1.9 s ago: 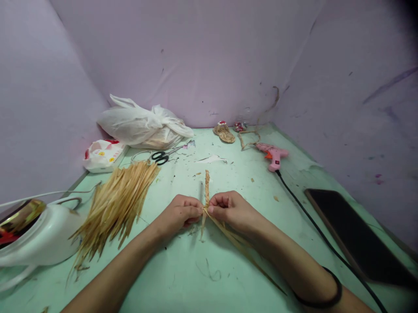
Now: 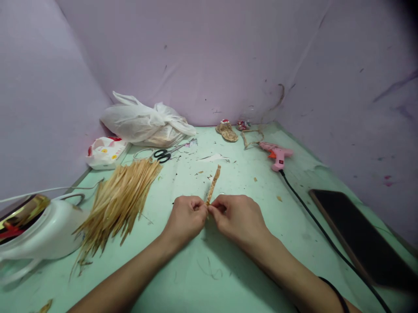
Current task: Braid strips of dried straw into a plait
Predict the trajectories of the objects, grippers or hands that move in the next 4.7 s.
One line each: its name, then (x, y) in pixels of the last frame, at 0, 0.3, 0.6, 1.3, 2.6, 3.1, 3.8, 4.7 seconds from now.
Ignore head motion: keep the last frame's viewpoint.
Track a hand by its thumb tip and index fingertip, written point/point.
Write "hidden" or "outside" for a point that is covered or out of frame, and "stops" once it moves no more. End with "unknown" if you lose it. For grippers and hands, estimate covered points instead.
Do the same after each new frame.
braided straw plait: (210, 197) (206, 195) (204, 196) (207, 195) (209, 196) (207, 195) (203, 195) (201, 197)
left hand: (203, 210)/(204, 219) (202, 207)/(200, 212) (203, 206)/(198, 210) (209, 201)/(207, 209) (203, 202)/(199, 218) (206, 223)/(209, 221) (205, 210)/(205, 217) (200, 204)/(199, 208)
right hand: (214, 209)/(214, 214) (208, 217)/(205, 221) (210, 237)/(196, 208) (202, 216)/(203, 208) (209, 202)/(210, 209) (206, 203)/(207, 207) (202, 204)/(203, 211) (206, 214)/(201, 221)

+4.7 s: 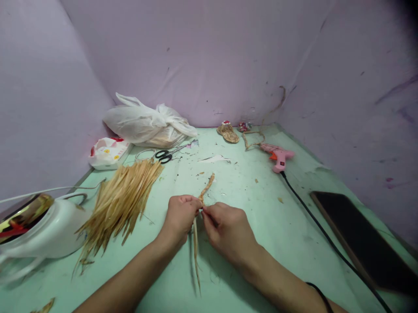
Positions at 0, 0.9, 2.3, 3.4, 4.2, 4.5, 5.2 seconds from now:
braided straw plait: (202, 197) (211, 198) (208, 198) (201, 196) (198, 199) (195, 197) (189, 194)
left hand: (201, 205)/(200, 208) (211, 205)/(210, 216) (213, 220)/(217, 228) (206, 205)/(201, 212) (201, 208)/(200, 211) (204, 209)/(205, 209) (193, 205)/(189, 209)
right hand: (207, 214)/(202, 221) (209, 207)/(213, 217) (210, 205)/(210, 206) (214, 200)/(208, 201) (162, 166)/(163, 168) unknown

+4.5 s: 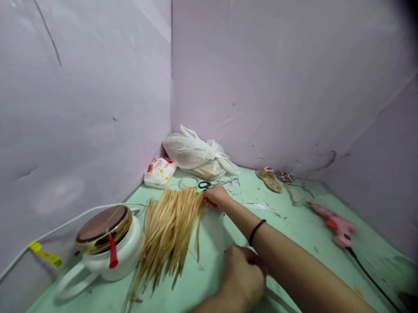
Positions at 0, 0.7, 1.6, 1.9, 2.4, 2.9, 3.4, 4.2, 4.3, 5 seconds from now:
braided straw plait: (260, 253) (258, 248) (269, 256) (270, 257) (269, 259) (259, 249) (258, 244) (269, 261) (269, 259) (274, 255)
dried straw strip: hidden (391, 287) outside outside outside hidden hidden hidden hidden hidden
left hand: (267, 270)/(269, 272) (264, 265)/(261, 269) (276, 276)/(264, 278) (278, 277)/(266, 280) (276, 278)/(269, 284) (261, 264)/(263, 272) (266, 257)/(259, 263) (270, 278)/(266, 273) (270, 274)/(262, 260) (288, 301)/(292, 300)

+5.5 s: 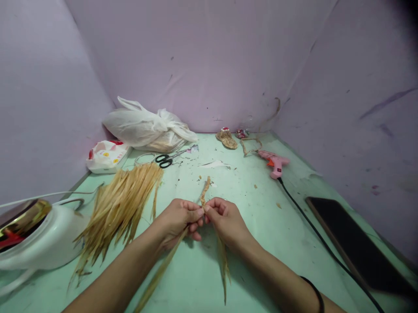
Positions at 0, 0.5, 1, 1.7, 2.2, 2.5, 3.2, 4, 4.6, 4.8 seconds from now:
braided straw plait: (202, 200) (205, 200) (200, 200) (213, 207) (231, 214) (233, 215) (234, 216) (208, 202) stops
left hand: (211, 212)/(204, 223) (207, 212)/(202, 221) (201, 213)/(201, 214) (211, 219)/(206, 229) (225, 241)/(217, 249) (226, 240)/(217, 248) (228, 239)/(218, 249) (205, 211)/(201, 213) (215, 232)/(219, 239) (195, 203)/(197, 202)
right hand: (203, 209)/(205, 214) (210, 208)/(208, 215) (212, 226)/(203, 225) (225, 184)/(220, 193) (228, 186)/(227, 193) (232, 185)/(230, 191) (231, 181)/(229, 189) (209, 213)/(212, 222) (208, 206)/(205, 208) (207, 207)/(206, 210)

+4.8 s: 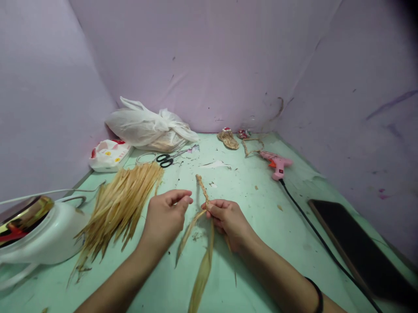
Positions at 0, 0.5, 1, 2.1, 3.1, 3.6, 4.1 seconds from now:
left hand: (193, 202)/(196, 202) (205, 210)/(201, 220) (208, 210)/(202, 219) (201, 212)/(195, 219) (205, 207)/(201, 217) (204, 209)/(199, 217) (208, 226)/(209, 238)
right hand: (206, 207)/(205, 210) (200, 208)/(202, 219) (201, 208)/(204, 221) (207, 213)/(203, 215) (201, 210)/(205, 216) (208, 209)/(208, 214) (209, 202)/(212, 211)

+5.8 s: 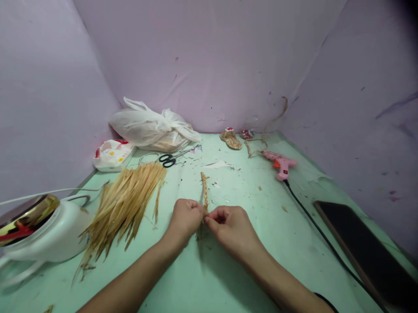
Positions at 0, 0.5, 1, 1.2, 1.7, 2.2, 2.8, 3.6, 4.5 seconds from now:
braided straw plait: (206, 201) (205, 199) (212, 200) (213, 199) (215, 198) (214, 198) stops
dried straw strip: (157, 204) (157, 204) (157, 204) (157, 204) (160, 210) (163, 216) (170, 241) (179, 239) (189, 259)
left hand: (203, 215)/(205, 218) (204, 209)/(202, 212) (209, 210)/(206, 217) (207, 212)/(203, 222) (158, 195)/(156, 201) (176, 198)/(171, 205) (201, 211)/(199, 216) (210, 213)/(206, 217) (217, 213)/(205, 215)
right hand: (207, 219)/(205, 227) (210, 210)/(211, 222) (211, 213)/(212, 218) (213, 208)/(213, 213) (215, 208)/(215, 212) (215, 212)/(216, 215) (212, 211)/(215, 216) (212, 214)/(213, 216) (206, 213)/(212, 215)

